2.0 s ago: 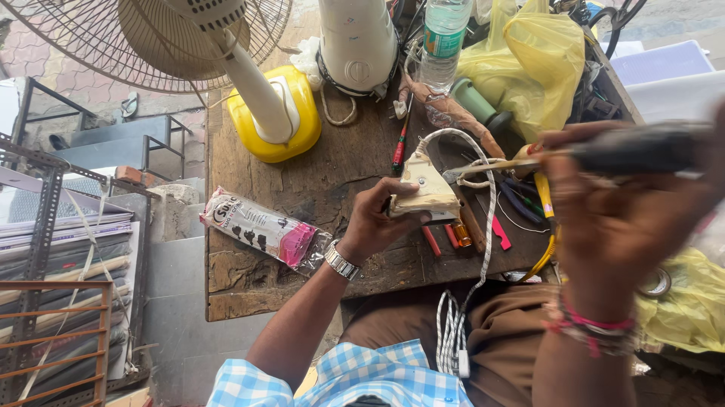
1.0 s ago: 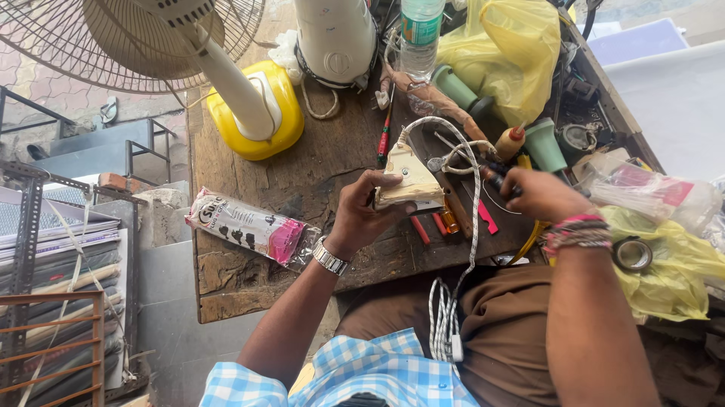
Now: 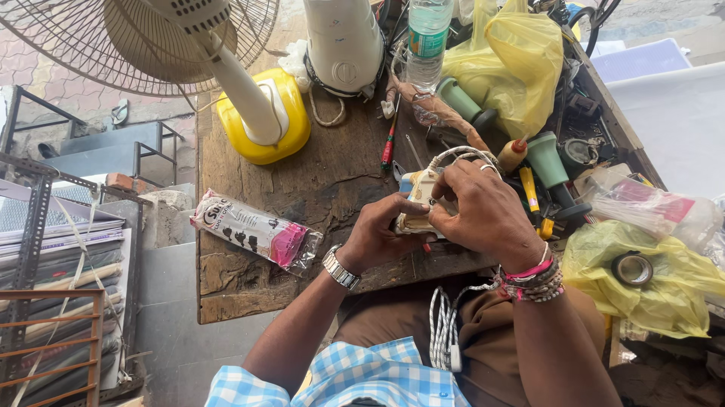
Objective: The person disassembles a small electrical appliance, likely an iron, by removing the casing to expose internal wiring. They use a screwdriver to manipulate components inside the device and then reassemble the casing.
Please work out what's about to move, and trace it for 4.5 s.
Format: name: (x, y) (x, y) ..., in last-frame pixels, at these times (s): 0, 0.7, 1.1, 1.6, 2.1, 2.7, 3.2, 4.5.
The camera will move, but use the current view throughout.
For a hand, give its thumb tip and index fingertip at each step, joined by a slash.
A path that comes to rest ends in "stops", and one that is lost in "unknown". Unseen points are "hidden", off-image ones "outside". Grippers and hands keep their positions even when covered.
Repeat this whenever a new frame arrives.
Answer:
left hand: (430, 243)/(424, 211) (427, 244)/(420, 210) (429, 250)/(422, 216) (429, 251)/(422, 217) (429, 251)/(424, 218) (433, 255)/(431, 220) (431, 253)/(426, 219) (417, 227)/(407, 196)
right hand: (433, 211)/(442, 195) (437, 216)/(437, 205) (437, 212)/(436, 202) (433, 205)/(437, 202) (441, 217)/(436, 206) (444, 214)/(445, 207) (439, 205)/(440, 201) (506, 194)/(511, 189)

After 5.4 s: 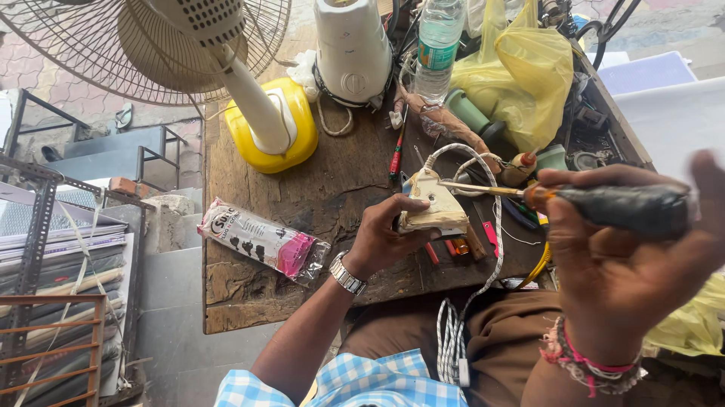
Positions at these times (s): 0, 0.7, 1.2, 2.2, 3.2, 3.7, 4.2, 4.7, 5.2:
cream and blue electric iron with cord: (432, 205) (444, 213) (437, 203) stops
large black-handled screwdriver: (578, 201) (522, 215) (518, 217) (534, 203) (527, 204) (525, 206) (532, 200) (533, 202) (527, 199)
left hand: (435, 237)/(427, 206) (446, 246)/(439, 214) (438, 236)/(429, 204) (443, 240)/(434, 208) stops
right hand: (554, 216)/(660, 185) (489, 221)/(558, 184) (498, 231)/(549, 201) (495, 212)/(573, 161) (499, 211)/(556, 167) (494, 216)/(559, 171) (513, 213)/(573, 159) (519, 220)/(560, 165) (507, 212)/(565, 162)

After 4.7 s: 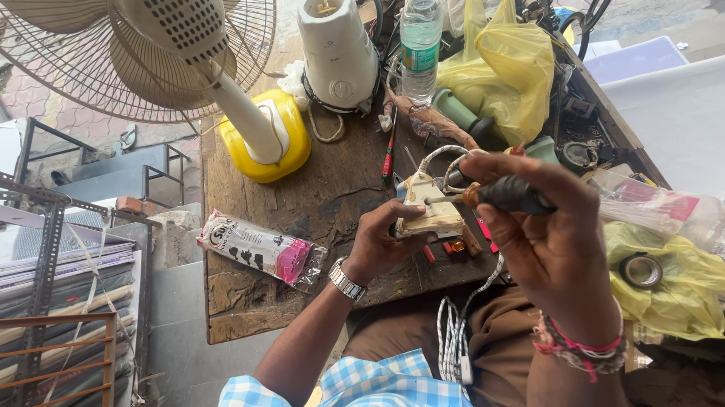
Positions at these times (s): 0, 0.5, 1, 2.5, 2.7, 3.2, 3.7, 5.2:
large black-handled screwdriver: (495, 196) (488, 194) (491, 192) (504, 192) (490, 198) (478, 194) (480, 200) (581, 176)
right hand: (484, 214)/(517, 159) (475, 208)/(518, 156) (466, 199)/(514, 153) (500, 211)/(539, 157) (485, 217)/(519, 168) (460, 211)/(504, 166) (458, 215)/(496, 166) (567, 181)/(655, 146)

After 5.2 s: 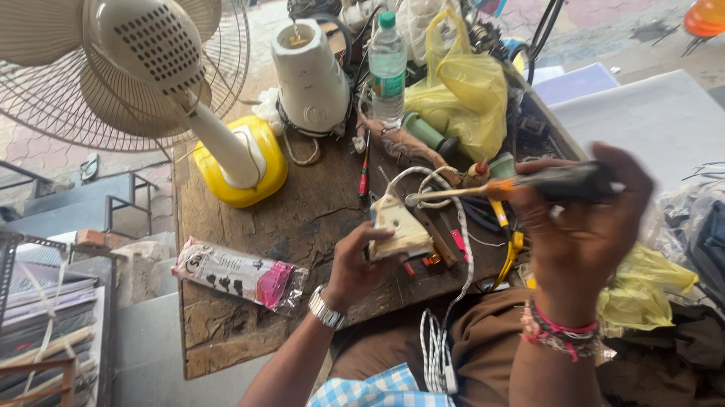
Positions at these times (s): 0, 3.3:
cream and blue electric iron with cord: (399, 230) (350, 228)
large black-handled screwdriver: (532, 187) (461, 215)
left hand: (402, 260)/(391, 233) (369, 268)/(373, 255)

